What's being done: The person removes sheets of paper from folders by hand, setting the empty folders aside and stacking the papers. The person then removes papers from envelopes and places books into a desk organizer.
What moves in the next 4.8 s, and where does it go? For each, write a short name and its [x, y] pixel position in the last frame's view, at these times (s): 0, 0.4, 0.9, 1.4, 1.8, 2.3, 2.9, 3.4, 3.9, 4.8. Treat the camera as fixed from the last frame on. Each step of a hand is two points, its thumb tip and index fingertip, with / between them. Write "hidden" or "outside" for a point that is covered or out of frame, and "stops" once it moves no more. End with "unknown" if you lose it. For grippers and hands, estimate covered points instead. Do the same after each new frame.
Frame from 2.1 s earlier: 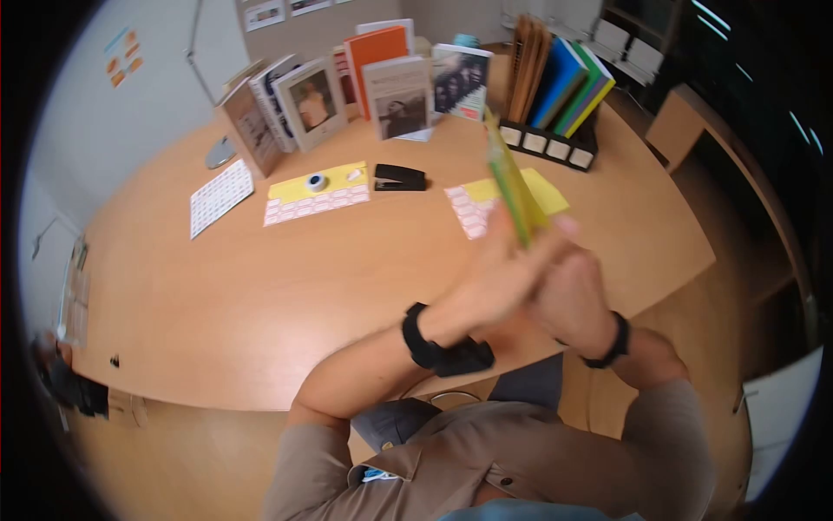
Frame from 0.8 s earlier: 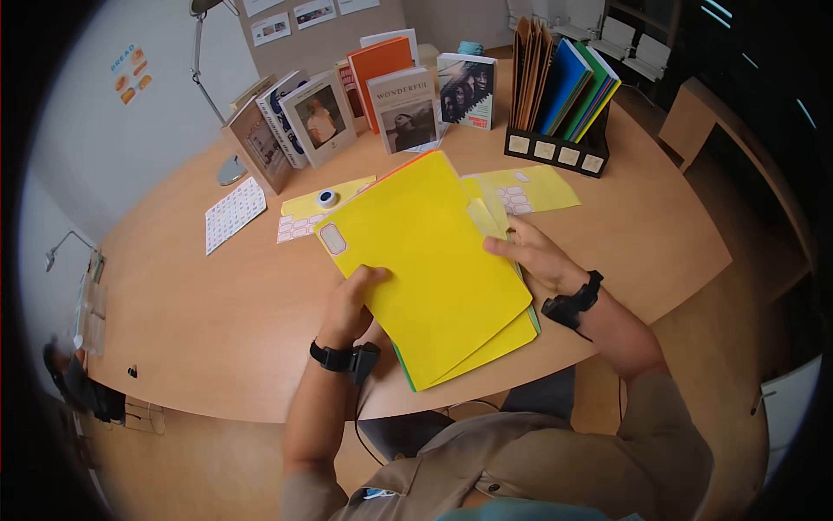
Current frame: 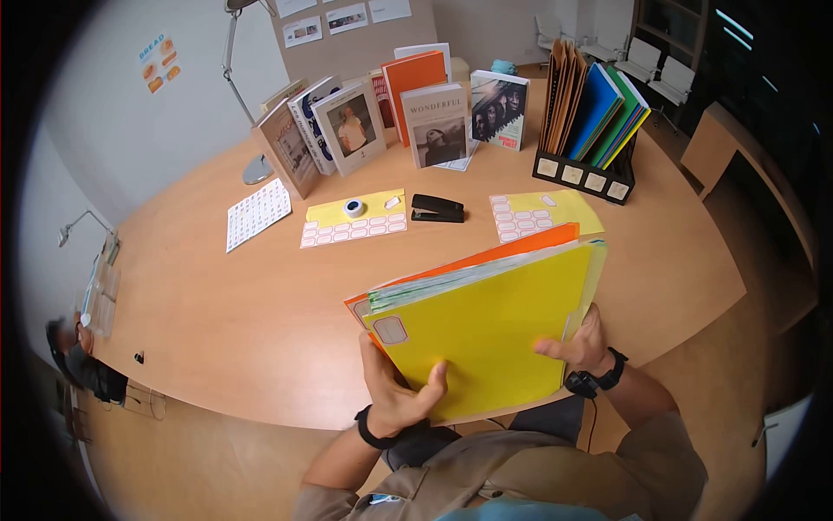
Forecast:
stack of colored folders: [482, 319] [492, 339] [466, 325] [458, 331] [462, 326] stops
yellow folder: [482, 332] [489, 358] [467, 328] [458, 332] [462, 328] stops
left hand: [445, 365]/[410, 322] [435, 370]/[419, 341] [409, 298]/[405, 280] [398, 277]/[382, 246] [420, 279]/[404, 237] [424, 281]/[411, 247] [395, 245]/[396, 238] [396, 247]/[397, 239] [392, 203]/[384, 191] [532, 305]/[524, 318]
right hand: [538, 347]/[536, 308] [528, 364]/[526, 318] [495, 288]/[492, 265] [495, 293]/[515, 297] [483, 263]/[487, 271] [488, 270]/[495, 273] [489, 265]/[493, 271] [490, 264]/[493, 268] [402, 333]/[402, 340] [479, 210]/[474, 217]

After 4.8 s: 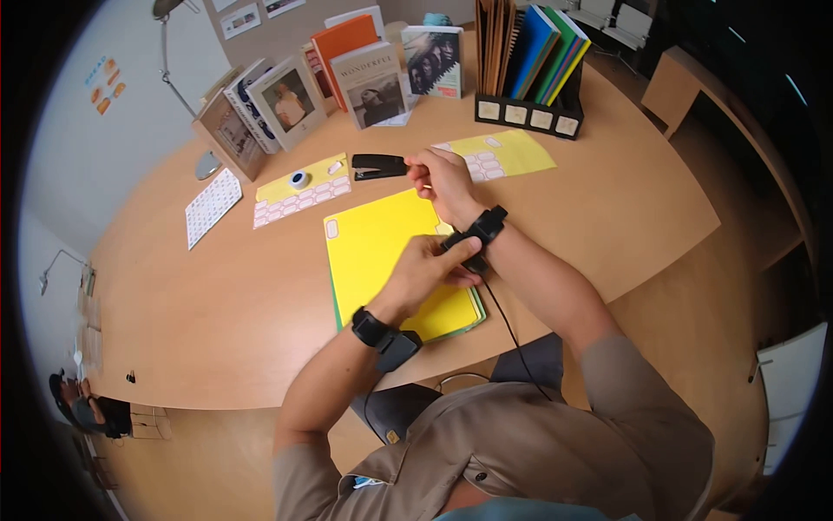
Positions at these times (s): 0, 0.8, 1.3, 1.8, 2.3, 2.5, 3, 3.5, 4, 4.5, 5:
yellow folder: [388, 254] [392, 273] [398, 272] [404, 271] [416, 274] [416, 273] [409, 267] [396, 278] [341, 288] [338, 284] [397, 256]
white paper sheets: hidden hidden hidden hidden hidden hidden hidden hidden [404, 268] [414, 259] [434, 210]
left hand: [477, 244]/[474, 260] [370, 232]/[362, 210] [360, 236]/[352, 214] [379, 250]/[357, 214] [378, 247]/[359, 215] [381, 244]/[363, 213] [379, 241]/[370, 208] [342, 216]/[348, 215] [295, 194]/[309, 191] [303, 201]/[314, 190] [329, 219]/[330, 213]
right hand: [413, 157]/[410, 165] [436, 196]/[438, 204] [429, 211]/[438, 200] [435, 209]/[436, 198] [439, 208]/[434, 198] [437, 206]/[434, 197] [426, 199]/[415, 192] [416, 213]/[404, 201] [413, 239]/[434, 204] [424, 232]/[442, 189] [438, 224]/[455, 176]

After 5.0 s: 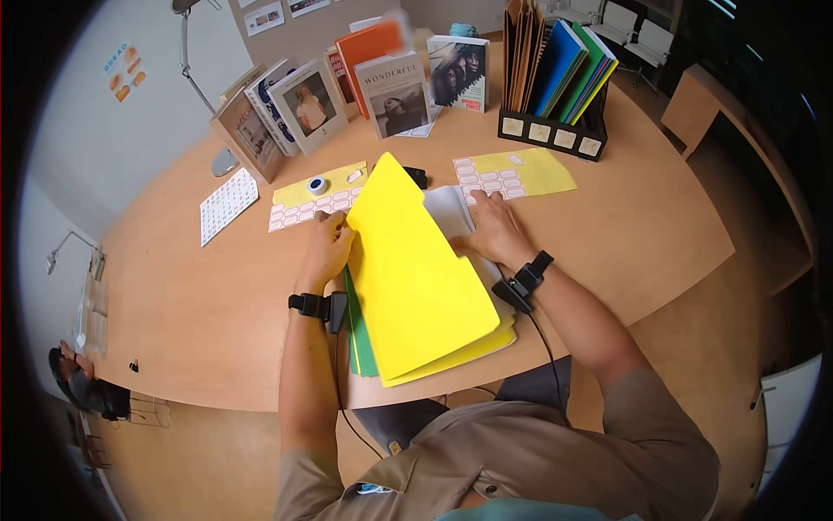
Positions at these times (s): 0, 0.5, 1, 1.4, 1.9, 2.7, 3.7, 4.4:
yellow folder: [414, 274] [355, 261] [281, 338] [290, 324] [281, 323] stops
yellow folder: hidden [425, 301] [425, 301] [425, 301] [425, 301] [417, 284] [425, 292] [423, 288]
white paper sheets: [453, 228] [462, 245] [604, 261] stops
left hand: [346, 230]/[347, 223] [283, 218]/[293, 220] [234, 288]/[233, 285] [239, 281]/[238, 271] [364, 291]/[337, 248] [385, 242]/[371, 201] [383, 241]/[388, 216] [369, 225]/[370, 215]
right hand: [457, 242]/[476, 194] [480, 208]/[479, 190] [626, 231]/[624, 223] [630, 231]/[633, 221] [482, 276]/[490, 254] [467, 276]/[457, 229] [449, 263]/[459, 226] [444, 235]/[436, 219]

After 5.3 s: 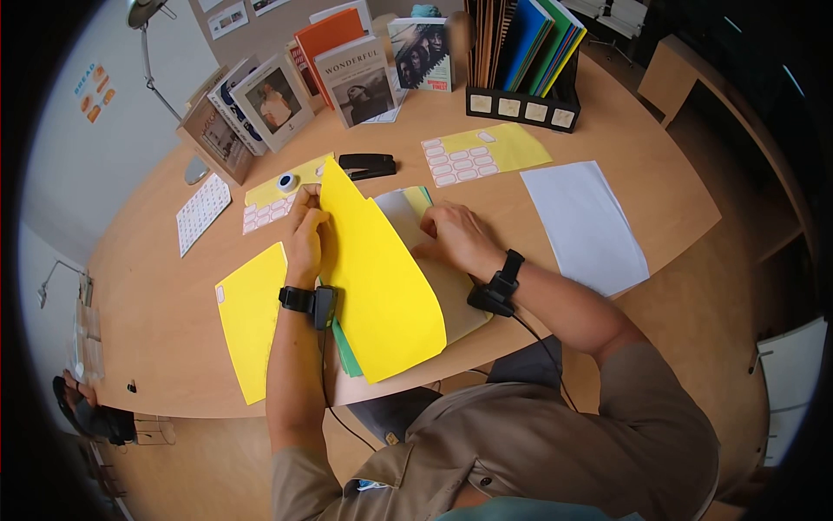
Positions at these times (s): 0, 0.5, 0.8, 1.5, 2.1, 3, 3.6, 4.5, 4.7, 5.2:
yellow folder: [377, 276] [399, 283] [397, 284] [339, 275] [272, 324] [251, 324] stops
green folder: [340, 219] [340, 219] [340, 219] [340, 219] [340, 219] [340, 219] [397, 277] [399, 276] [399, 277] [403, 281]
white paper sheets: [423, 254] [416, 207] [408, 205] [428, 197] [574, 199] [589, 233] stops
left hand: [322, 212]/[325, 191] [311, 238]/[295, 240] [319, 242]/[303, 246] [254, 233]/[259, 214] [218, 298]/[218, 285] [234, 259]/[225, 241] [354, 246]/[340, 212] [355, 246]/[346, 213] stops
right hand: [419, 250]/[432, 234] [438, 223]/[443, 214] [432, 224]/[438, 216] [458, 175]/[455, 162] [601, 172]/[590, 165] [612, 206]/[618, 196] [429, 249]/[437, 222] [424, 240]/[425, 212] [428, 231]/[425, 212] [432, 223]/[424, 218]

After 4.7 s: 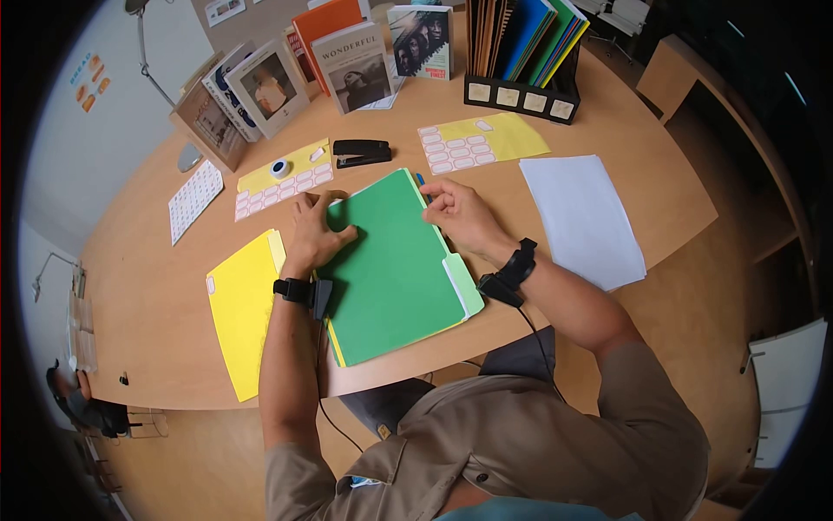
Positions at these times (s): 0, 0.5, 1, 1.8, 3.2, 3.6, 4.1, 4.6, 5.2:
green folder: [393, 266] [397, 270] [400, 272] [366, 267] [376, 255] [374, 255] [387, 252] [277, 277] [263, 307]
white paper sheets: hidden [458, 286] [469, 280] [419, 321] [440, 305] [440, 282] [429, 204] [491, 173] [582, 205]
left hand: [349, 233]/[342, 199] [349, 228]/[342, 200] [339, 217]/[339, 200] [302, 196]/[309, 197] [303, 198]/[307, 198] [300, 200]/[305, 200] [308, 203]/[309, 199] [202, 229]/[210, 230] [217, 270]/[218, 255]
right hand: [424, 218]/[421, 199] [427, 210]/[419, 205] [431, 208]/[424, 199] [410, 228]/[412, 214] [419, 240]/[396, 235] [419, 239]/[403, 243] [425, 198]/[423, 203] [555, 150]/[546, 146] [617, 198]/[608, 196]

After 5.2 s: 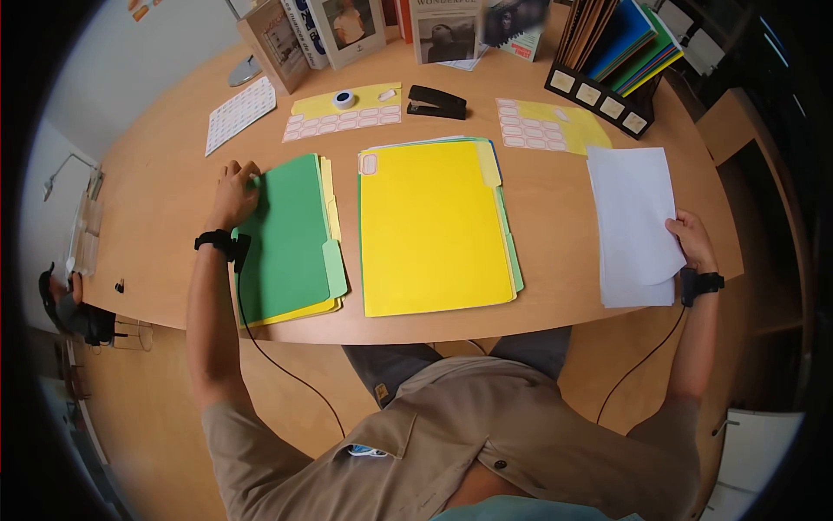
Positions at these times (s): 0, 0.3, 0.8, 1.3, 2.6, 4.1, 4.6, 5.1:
green folder: [289, 237] [295, 243] [306, 251] [275, 235] stops
white paper sheets: [635, 219] [635, 228] [647, 231] [642, 236] [654, 225] stops
left hand: [250, 188]/[255, 173] [311, 190]/[296, 161] [335, 206]/[311, 161] [353, 172]/[340, 117] [396, 192]/[394, 148] [432, 201]/[417, 145] [430, 209]/[410, 148] [406, 174]/[400, 145]
right hand: [667, 222]/[658, 218] [669, 227]/[661, 225] [670, 232]/[665, 233] [656, 248]/[676, 213] [594, 212]/[599, 153] [511, 198]/[516, 176] [470, 201]/[491, 178] [464, 172]/[471, 168]

